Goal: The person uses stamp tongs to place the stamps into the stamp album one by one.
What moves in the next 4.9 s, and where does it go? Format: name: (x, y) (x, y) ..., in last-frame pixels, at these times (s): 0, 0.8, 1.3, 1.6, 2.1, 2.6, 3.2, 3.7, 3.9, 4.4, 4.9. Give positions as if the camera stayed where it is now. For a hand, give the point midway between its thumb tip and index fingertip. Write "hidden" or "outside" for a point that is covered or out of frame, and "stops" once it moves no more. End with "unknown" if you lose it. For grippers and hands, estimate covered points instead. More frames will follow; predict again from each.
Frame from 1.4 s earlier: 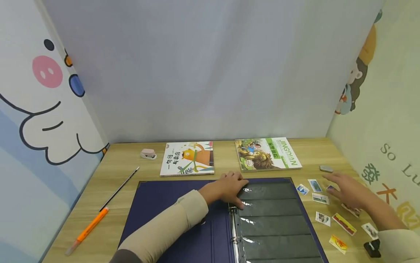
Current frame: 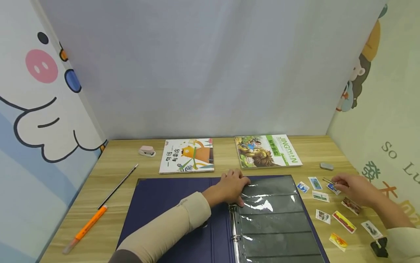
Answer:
metal stamp tongs: (332, 183) (316, 185) (314, 180) (299, 173) (270, 170) (259, 180) (264, 173) (312, 178) (325, 181) (326, 185) (323, 184)
small blue and white stamp: (303, 187) (303, 187) (302, 182) (288, 175) (261, 175) (253, 189) stops
right hand: (323, 181) (307, 183) (305, 178) (293, 171) (266, 167) (254, 177) (260, 170) (303, 174) (315, 178) (317, 182) (314, 182)

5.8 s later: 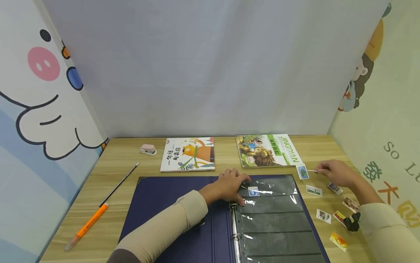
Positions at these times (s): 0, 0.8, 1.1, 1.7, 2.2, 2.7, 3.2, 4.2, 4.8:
metal stamp tongs: (314, 171) (281, 168) (279, 175) (273, 182) (283, 171) (317, 181) (324, 185) (287, 178) (265, 194)
teal picture stamp: (303, 172) (273, 175) (273, 185) (271, 191) stops
white and green stamp: (314, 191) (314, 191) (314, 191) (314, 191) (314, 191) (314, 191) (315, 191) (278, 184) (258, 203)
left hand: (244, 189) (244, 189) (244, 189) (244, 189) (245, 186) (245, 201) stops
right hand: (308, 169) (277, 165) (274, 171) (269, 175) (277, 168) (309, 176) (315, 181) (281, 174) (260, 188)

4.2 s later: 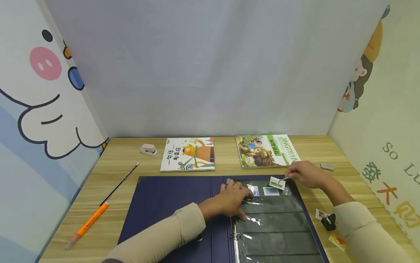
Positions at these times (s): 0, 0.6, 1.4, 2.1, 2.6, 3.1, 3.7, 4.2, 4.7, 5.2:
metal stamp tongs: (286, 178) (264, 194) (261, 199) (324, 179) (347, 184) (345, 187) (306, 177) (282, 189) (285, 197) (294, 186)
white and green stamp: (278, 183) (257, 202) (256, 208) stops
dark blue stamp: (334, 189) (334, 189) (334, 189) (334, 189) (334, 189) (334, 188) (297, 181) (277, 197) (281, 207) (281, 207)
right hand: (281, 174) (260, 187) (256, 191) (316, 175) (338, 182) (336, 183) (300, 172) (277, 183) (280, 191) (290, 181)

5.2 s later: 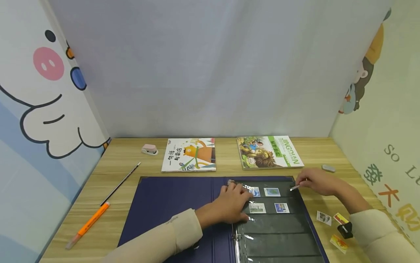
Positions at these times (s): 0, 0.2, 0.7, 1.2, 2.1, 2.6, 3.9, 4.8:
metal stamp tongs: (295, 187) (310, 192) (331, 208) (333, 212) (292, 193) (270, 207) (320, 198) (354, 220)
white and gray stamp: (324, 218) (324, 218) (324, 218) (324, 218) (284, 201) (264, 218) (260, 226) (260, 226)
left hand: (247, 204) (250, 213) (250, 220) stops
right hand: (291, 183) (302, 187) (323, 203) (324, 206) (288, 188) (265, 200) (313, 194) (345, 213)

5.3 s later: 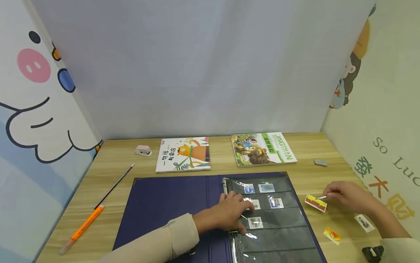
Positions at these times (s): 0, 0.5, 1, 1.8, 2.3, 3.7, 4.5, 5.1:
metal stamp tongs: (323, 197) (288, 192) (281, 202) (289, 210) (284, 208) (306, 190) (353, 195) (355, 199)
long yellow and red stamp: (316, 203) (282, 199) (277, 210) (287, 220) (282, 216) (282, 222) stops
left hand: (245, 217) (245, 217) (245, 217) (245, 217) (245, 217) (248, 222) (247, 239) (246, 237)
right hand: (316, 192) (282, 187) (276, 197) (283, 202) (280, 199) (300, 185) (345, 192) (346, 194)

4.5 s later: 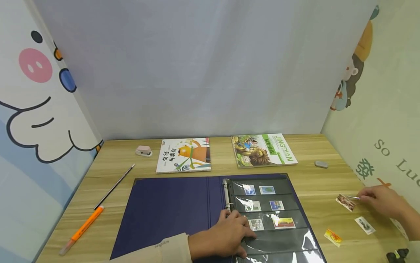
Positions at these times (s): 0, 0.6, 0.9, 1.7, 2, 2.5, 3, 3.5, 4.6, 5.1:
metal stamp tongs: (354, 197) (356, 201) (344, 195) (274, 210) (269, 226) (269, 231) (301, 203) (339, 224) (299, 206) (290, 227)
brown picture stamp: (346, 202) (344, 202) (333, 198) (266, 218) (263, 237) (263, 245) stops
yellow and orange stamp: (333, 237) (333, 237) (333, 237) (333, 237) (333, 237) (333, 237) (333, 237) (333, 237) (292, 215) (288, 238)
right hand: (346, 194) (347, 196) (336, 191) (272, 204) (266, 217) (265, 222) (296, 198) (332, 217) (294, 200) (284, 217)

